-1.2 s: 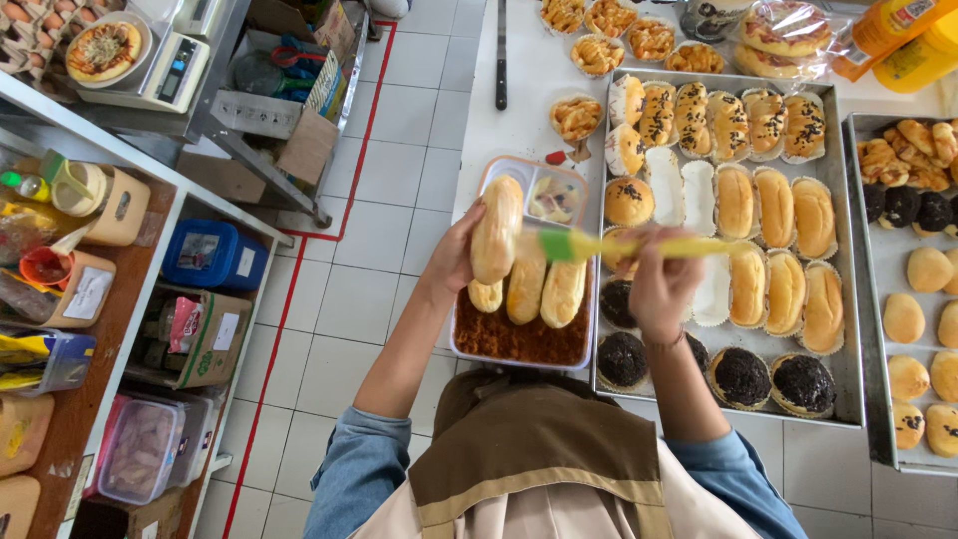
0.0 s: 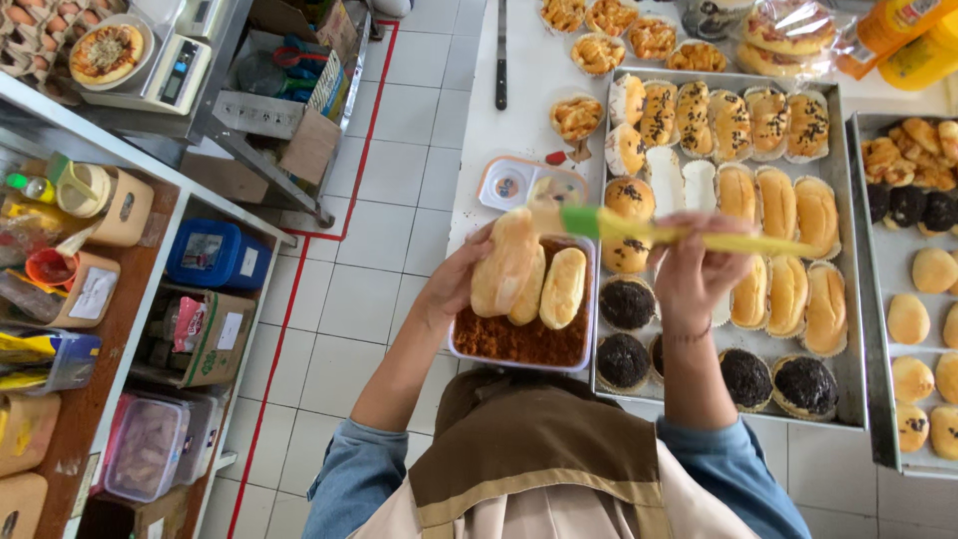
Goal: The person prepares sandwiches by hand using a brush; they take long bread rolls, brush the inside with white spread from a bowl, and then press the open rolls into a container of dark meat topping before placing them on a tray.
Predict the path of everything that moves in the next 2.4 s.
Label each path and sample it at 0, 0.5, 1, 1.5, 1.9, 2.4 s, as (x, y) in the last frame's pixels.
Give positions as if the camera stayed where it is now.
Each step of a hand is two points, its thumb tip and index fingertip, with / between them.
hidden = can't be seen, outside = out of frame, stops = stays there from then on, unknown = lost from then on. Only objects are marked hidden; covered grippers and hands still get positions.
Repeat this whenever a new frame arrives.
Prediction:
long bread roll: (504, 262) (483, 226) (499, 256) (494, 260) (505, 280) (486, 253)
yellow and green pastry brush: (674, 235) (594, 315) (658, 228) (629, 291) (641, 232) (596, 302)
left hand: (490, 241)/(513, 214) (459, 204)/(485, 199) (476, 230)/(500, 225) (468, 239)/(493, 226) (498, 272)/(513, 241) (475, 238)/(485, 210)
right hand: (685, 233)/(685, 227) (599, 319)/(598, 319) (666, 239)/(661, 237) (644, 289)/(645, 288) (660, 218)/(658, 214) (603, 301)/(603, 301)

